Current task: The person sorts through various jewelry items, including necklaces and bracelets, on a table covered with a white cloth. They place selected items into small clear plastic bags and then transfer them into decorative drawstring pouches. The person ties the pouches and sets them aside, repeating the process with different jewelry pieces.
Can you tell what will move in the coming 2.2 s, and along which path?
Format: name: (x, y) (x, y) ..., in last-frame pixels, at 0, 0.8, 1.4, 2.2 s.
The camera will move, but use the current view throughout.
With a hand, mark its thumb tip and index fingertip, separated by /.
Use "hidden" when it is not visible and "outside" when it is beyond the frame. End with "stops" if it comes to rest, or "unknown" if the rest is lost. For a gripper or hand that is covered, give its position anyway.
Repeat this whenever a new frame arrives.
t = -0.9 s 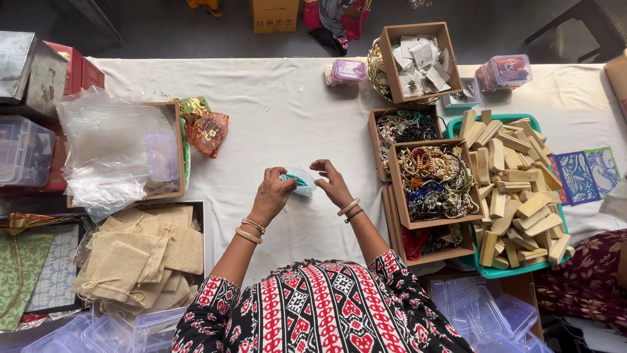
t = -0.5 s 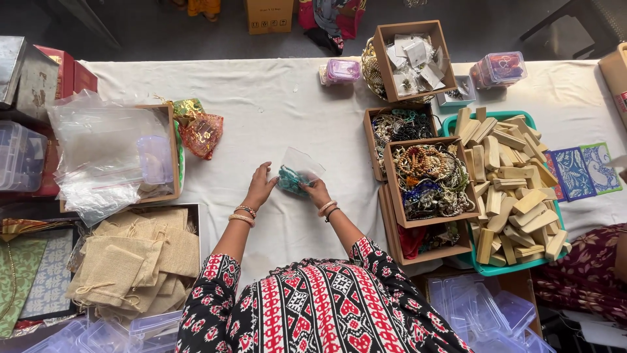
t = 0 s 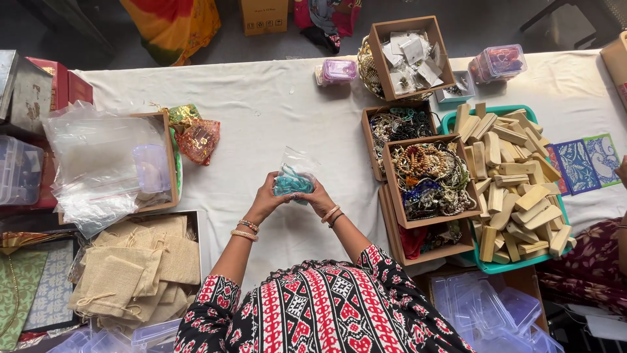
left hand: (293, 194)/(284, 175) (277, 180)/(281, 180) (283, 178)/(280, 171) (280, 174)/(278, 169)
right hand: (297, 192)/(298, 174) (306, 178)/(298, 178) (301, 176)/(300, 167) (306, 169)/(305, 168)

